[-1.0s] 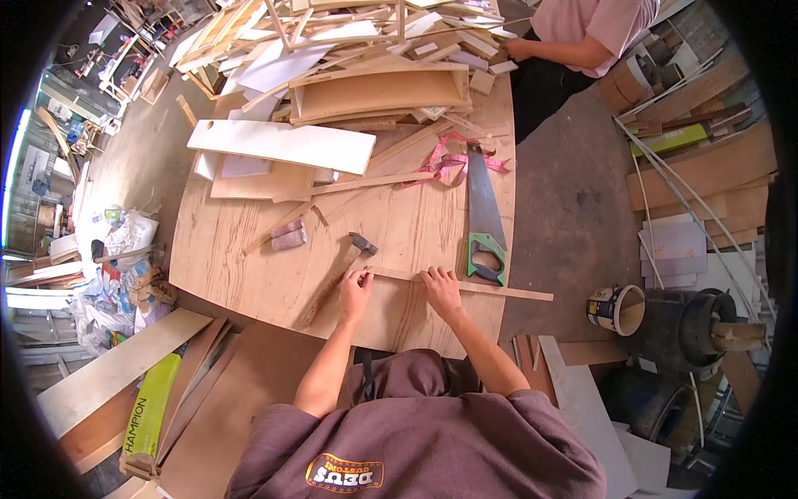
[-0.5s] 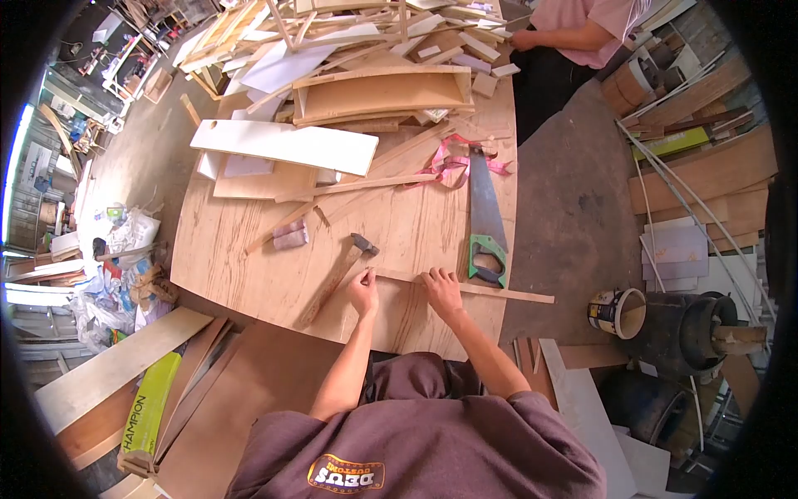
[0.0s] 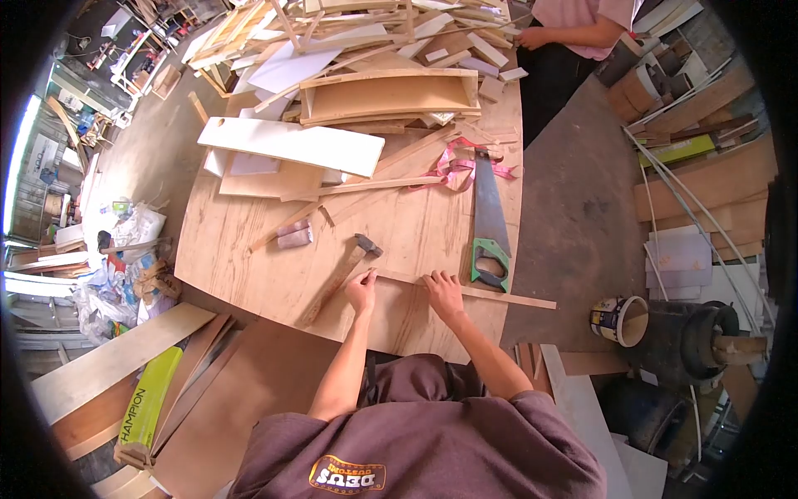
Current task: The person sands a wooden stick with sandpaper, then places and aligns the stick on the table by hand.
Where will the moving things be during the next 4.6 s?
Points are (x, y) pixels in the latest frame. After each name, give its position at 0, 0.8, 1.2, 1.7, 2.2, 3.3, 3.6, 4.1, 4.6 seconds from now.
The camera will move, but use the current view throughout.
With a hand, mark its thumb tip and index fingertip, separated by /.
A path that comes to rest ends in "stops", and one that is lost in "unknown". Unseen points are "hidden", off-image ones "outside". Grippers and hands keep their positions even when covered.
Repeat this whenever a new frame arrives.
left hand: (373, 270)/(368, 270) (374, 272)/(371, 272) (372, 272)/(369, 274) (373, 270)/(370, 273) (373, 270)/(370, 274) (412, 283)/(420, 274) stops
right hand: (426, 288)/(425, 278) (427, 287)/(425, 277) (426, 288)/(425, 278) (425, 289)/(424, 280) (426, 289)/(425, 278) (432, 286)/(428, 279) (469, 296)/(467, 284) (475, 300)/(479, 287) (473, 299)/(476, 285)

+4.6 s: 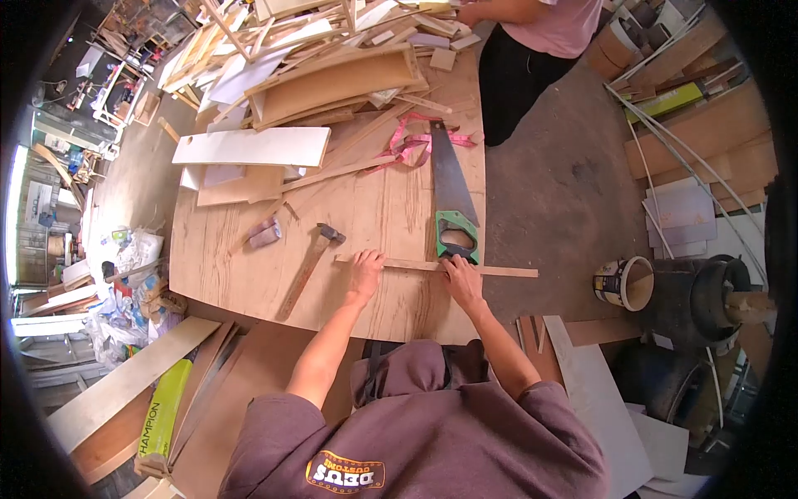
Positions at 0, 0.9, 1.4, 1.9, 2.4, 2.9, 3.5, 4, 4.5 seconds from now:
long thin wooden stick: (435, 267) (436, 266) (437, 267) (437, 267) (437, 268) (456, 260) (471, 252) (455, 250) (440, 248)
hand saw with green handle: (453, 193) (453, 193) (453, 193) (453, 193) (452, 191) (471, 196) (462, 177) stops
left hand: (380, 268)/(384, 256) (377, 268)/(385, 256) (391, 271)/(396, 257) (422, 271)/(429, 260) (420, 274)/(429, 260) (439, 266)/(441, 257) (446, 258)/(450, 242) (377, 249)/(369, 235) (370, 247)/(369, 237)
right hand: (443, 275)/(445, 260) (450, 273)/(445, 262) (450, 273)/(447, 265) (446, 257)/(453, 243) (447, 259)/(447, 239) (482, 249)/(486, 236) (454, 229)/(464, 213) (410, 253)/(411, 236) (399, 251)/(400, 236)

